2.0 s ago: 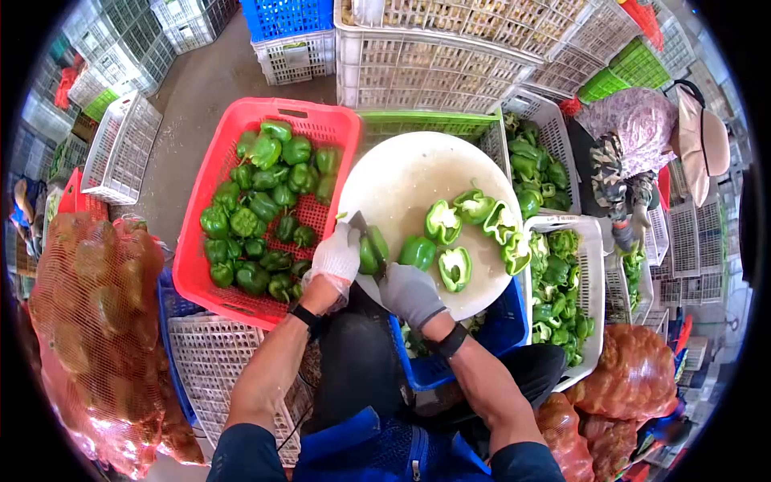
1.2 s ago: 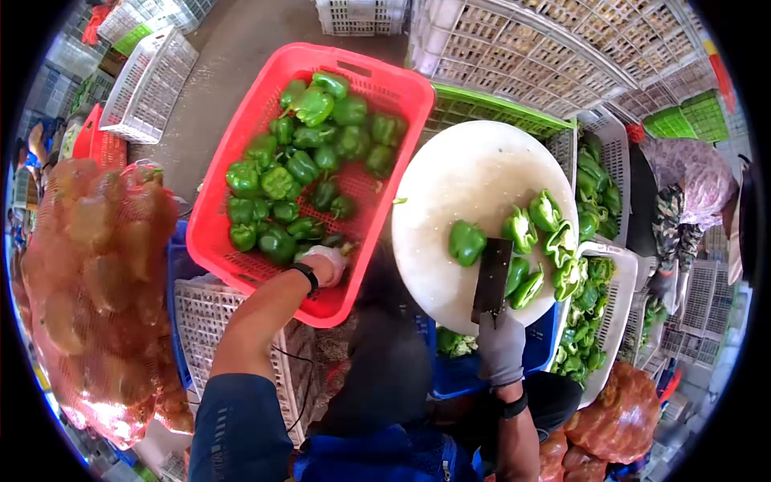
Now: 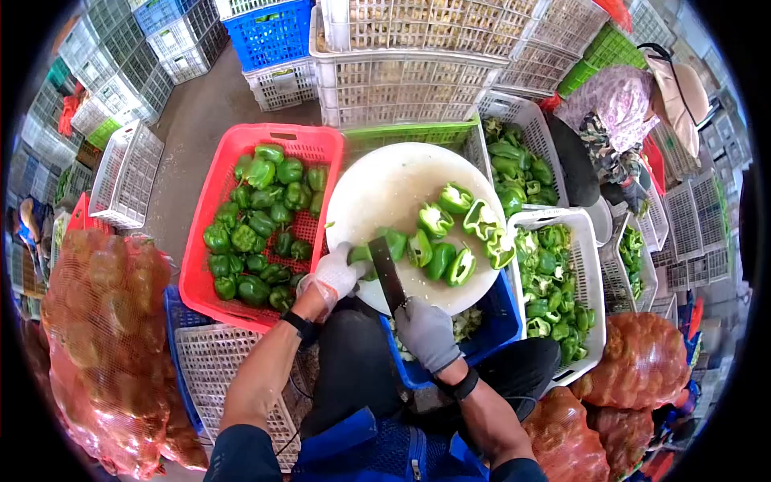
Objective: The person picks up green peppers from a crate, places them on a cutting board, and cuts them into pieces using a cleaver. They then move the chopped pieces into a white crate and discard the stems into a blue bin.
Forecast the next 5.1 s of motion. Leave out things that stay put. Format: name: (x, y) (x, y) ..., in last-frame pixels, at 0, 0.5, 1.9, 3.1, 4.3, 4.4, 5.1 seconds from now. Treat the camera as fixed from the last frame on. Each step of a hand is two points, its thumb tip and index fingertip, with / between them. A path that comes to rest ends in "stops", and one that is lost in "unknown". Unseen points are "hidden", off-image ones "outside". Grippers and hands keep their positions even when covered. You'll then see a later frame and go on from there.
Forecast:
cleaver: (387, 274) (365, 243) (456, 256) (400, 262) (415, 255) (411, 256) (431, 274)
green bell pepper: hidden hidden hidden hidden (389, 253) (388, 254) (398, 219)
left hand: (367, 265)/(355, 254) (370, 271)/(358, 254) (400, 184)/(393, 169) (268, 279)/(251, 258) (374, 271)/(372, 239) (375, 272)/(374, 241) (370, 242)/(371, 212)
right hand: (400, 308)/(409, 315) (374, 279)/(383, 282) (455, 288)/(451, 297) (402, 292)/(400, 294) (425, 290)/(437, 300) (425, 290)/(436, 298) (440, 302)/(447, 309)

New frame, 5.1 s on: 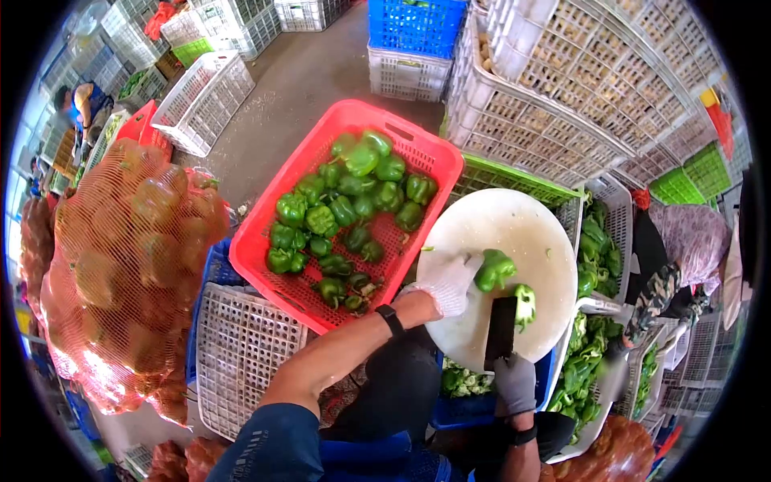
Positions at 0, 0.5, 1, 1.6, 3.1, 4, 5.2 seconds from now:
cleaver: (500, 331) (507, 326) (507, 327) (492, 321) (504, 327) (447, 285) (499, 337)
green bell pepper: (494, 270) (525, 261) stops
green bell pepper: hidden hidden (410, 253) (471, 301) (527, 290) stops
green bell pepper: hidden hidden hidden hidden (381, 245) (461, 300) (510, 292)
left hand: (465, 284)/(476, 255) (291, 216)/(304, 199) (402, 251)/(389, 236) (475, 307)/(463, 299) (373, 264)/(360, 229) (435, 314)/(437, 285) (343, 301)/(332, 293)
right hand: (499, 361)/(500, 368) (499, 352)/(497, 358) (500, 352)/(498, 356) (485, 352)/(487, 362) (492, 356)/(492, 360) (445, 328)/(449, 332) (493, 362)/(492, 370)

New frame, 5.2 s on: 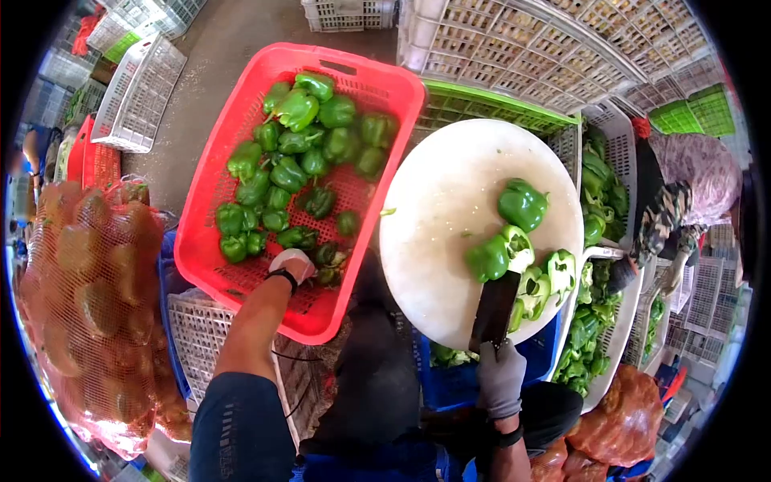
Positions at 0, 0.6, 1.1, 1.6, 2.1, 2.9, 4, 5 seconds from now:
cleaver: (494, 311) (493, 310) (484, 325) (490, 304) (446, 248) (488, 300) (457, 312) (466, 298)
green bell pepper: hidden (345, 241) (349, 242) (436, 251) (442, 254) (474, 255) stops
green bell pepper: hidden hidden hidden hidden hidden hidden (422, 271) (469, 226)
left hand: (313, 276)/(300, 269) (336, 268)/(331, 227) (357, 281)/(339, 238) (445, 294)/(432, 249) (440, 289)/(430, 252) (290, 232)/(292, 223) (428, 286)/(423, 258) (479, 238)/(467, 211)
right hand: (489, 343)/(488, 351) (488, 343)/(491, 351) (478, 363)/(482, 365) (487, 352)/(495, 362) (455, 301)/(463, 307) (479, 335)/(480, 345) (458, 353)/(465, 362) (465, 340)/(463, 343)

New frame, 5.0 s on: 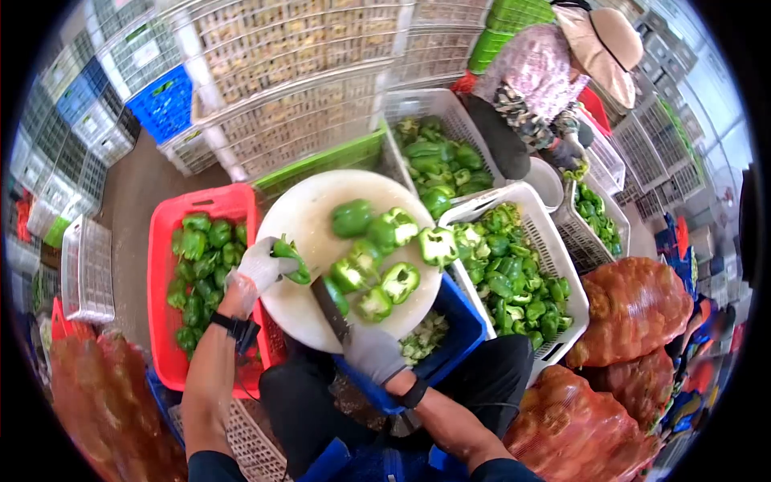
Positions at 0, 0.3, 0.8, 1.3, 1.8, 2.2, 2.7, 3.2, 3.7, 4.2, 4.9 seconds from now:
cleaver: (330, 308) (341, 304) (478, 258) (338, 296) (341, 289) (344, 291) (338, 290) (364, 304) (330, 280) (369, 277) (365, 277)
green bell pepper: (290, 260) (344, 235) hidden hidden hidden hidden hidden hidden hidden hidden hidden
green bell pepper: hidden hidden hidden hidden hidden hidden (231, 295) (331, 292) (333, 287) (344, 284) (344, 284)
left hand: (296, 263)/(289, 252) (370, 214)/(356, 195) (493, 204)/(476, 187) (204, 265)/(205, 265) (233, 261)/(220, 259) (240, 254)/(226, 259) (234, 306)/(227, 281) (327, 282)/(319, 287) (324, 282)/(320, 293) (222, 260)/(211, 253) (204, 253)/(198, 244)
right hand: (349, 339)/(354, 343) (362, 334)/(366, 337) (468, 290)/(471, 300) (348, 328)/(350, 333) (346, 321)/(345, 323) (345, 317)/(346, 320) (347, 320)/(347, 327) (377, 336)/(387, 342) (347, 317)/(356, 320) (368, 314)/(369, 321) (363, 310)/(363, 313)

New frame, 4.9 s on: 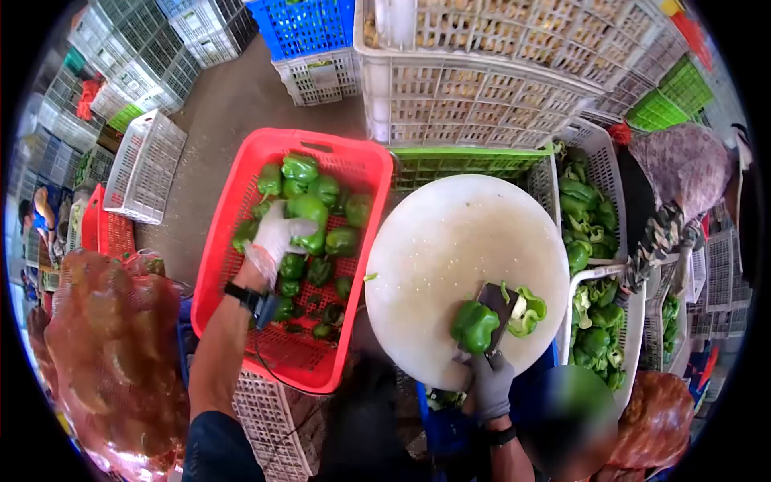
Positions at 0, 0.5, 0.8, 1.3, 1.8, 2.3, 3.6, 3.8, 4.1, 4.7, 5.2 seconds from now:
cleaver: (492, 317) (518, 357) (499, 363) (441, 310) (476, 317) (474, 316) (501, 359) (481, 362) (451, 317) (488, 322) (490, 326)
green bell pepper: (307, 221) (430, 314) (433, 317) (434, 313) (399, 273) stops
green bell pepper: hidden hidden hidden hidden hidden hidden (484, 368) (473, 367) (468, 355) (488, 342) (488, 342)
pepper stem piece: hidden hidden hidden hidden (396, 313) (396, 313) (396, 313) (396, 313) (396, 313) (406, 322) (413, 328)
left hand: (313, 223)/(303, 203) (437, 320)/(416, 305) (436, 323)/(421, 311) (432, 324)/(419, 306) (338, 246)/(332, 231) (347, 257)/(336, 241) (478, 347)/(444, 322) (469, 350)/(447, 334) (451, 347)/(444, 327) (434, 328)/(422, 295) (402, 363)/(407, 331)
right hand: (475, 352)/(471, 353) (506, 390)/(506, 394) (491, 397)/(494, 401) (445, 352)/(450, 356) (468, 349)/(470, 359) (466, 353)/(470, 360) (491, 394)/(495, 395) (477, 397)/(480, 398) (454, 359)/(455, 362) (483, 356)/(484, 358) (484, 355)/(487, 358)

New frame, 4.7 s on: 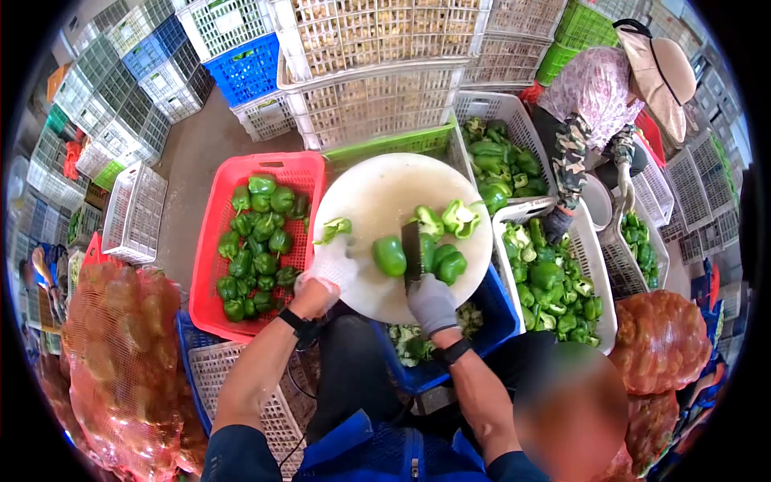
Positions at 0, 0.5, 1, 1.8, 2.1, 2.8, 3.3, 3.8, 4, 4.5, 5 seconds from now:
cleaver: (412, 254) (416, 259) (419, 269) (546, 278) (432, 248) (393, 248) (388, 244) (394, 255) (417, 262) (403, 266) (421, 256)
green bell pepper: (334, 229) (334, 229) (371, 231) hidden hidden hidden hidden hidden hidden hidden hidden
green bell pepper: (389, 255) (389, 255) (404, 246) hidden hidden hidden hidden hidden hidden hidden hidden
green bell pepper: hidden hidden hidden hidden hidden hidden hidden (351, 248) (381, 256) (378, 254) (387, 238)
left hand: (363, 260)/(351, 239) (349, 298)/(351, 276) (380, 257)/(376, 208) (501, 232)/(508, 203) (332, 220)/(331, 199) (284, 247)/(272, 238) (279, 250)/(273, 246) (343, 246)/(339, 233) (388, 256)/(372, 243) (389, 265)/(373, 249) (398, 255)/(386, 229)
right hand: (415, 283)/(420, 288) (418, 283)/(425, 289) (420, 295)/(422, 302) (524, 297)/(517, 303) (426, 283)/(424, 290) (386, 273)/(390, 284) (384, 270)/(387, 277) (395, 282)/(395, 288) (415, 296)/(422, 299) (413, 300)/(421, 306) (420, 294)/(424, 294)

